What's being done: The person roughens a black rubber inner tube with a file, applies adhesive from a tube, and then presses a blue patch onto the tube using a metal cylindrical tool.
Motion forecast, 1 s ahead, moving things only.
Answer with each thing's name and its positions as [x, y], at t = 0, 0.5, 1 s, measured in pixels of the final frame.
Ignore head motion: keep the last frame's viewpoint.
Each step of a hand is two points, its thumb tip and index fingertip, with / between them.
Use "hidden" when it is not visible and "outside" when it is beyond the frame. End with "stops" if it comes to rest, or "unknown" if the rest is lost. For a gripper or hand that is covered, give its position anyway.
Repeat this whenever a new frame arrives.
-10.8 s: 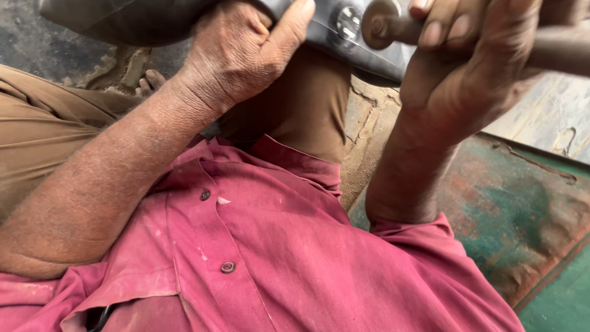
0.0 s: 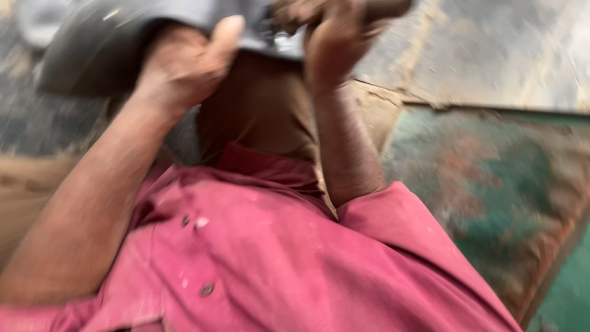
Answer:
black rubber inner tube: [198, 18] [210, 8] [134, 44]
left hand: [252, 27]/[227, 33] [257, 5]/[239, 14] [248, 19]/[226, 12]

